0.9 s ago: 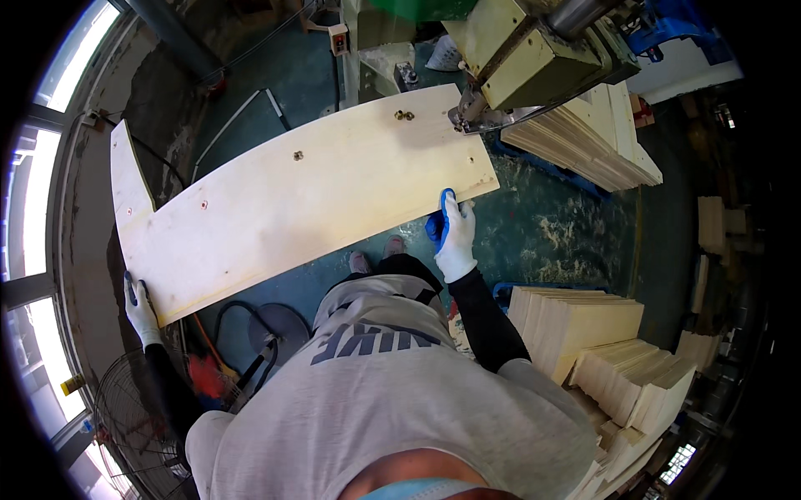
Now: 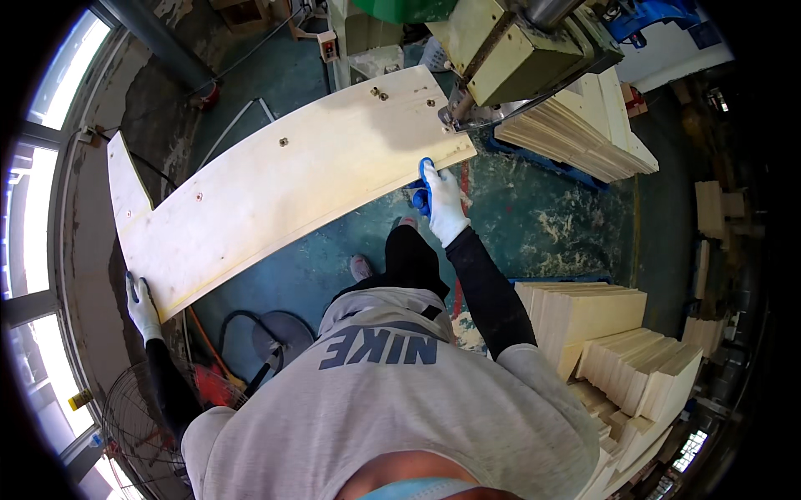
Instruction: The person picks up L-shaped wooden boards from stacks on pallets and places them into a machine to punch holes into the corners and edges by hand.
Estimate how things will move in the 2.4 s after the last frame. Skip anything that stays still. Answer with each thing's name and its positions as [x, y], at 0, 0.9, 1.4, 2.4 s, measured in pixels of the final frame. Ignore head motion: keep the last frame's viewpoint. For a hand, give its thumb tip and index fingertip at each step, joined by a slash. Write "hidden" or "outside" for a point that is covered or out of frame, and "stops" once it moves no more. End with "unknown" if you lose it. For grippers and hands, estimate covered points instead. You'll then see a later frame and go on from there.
L-shaped wooden board: [282, 187] [273, 191] [273, 184] [281, 216]
left hand: [140, 279]/[128, 271] [145, 295]/[132, 288] [154, 299]/[142, 293] [146, 376]/[131, 369]
right hand: [426, 162]/[421, 168] [377, 120]/[380, 105] [479, 81]/[521, 50] [408, 175]/[396, 171]

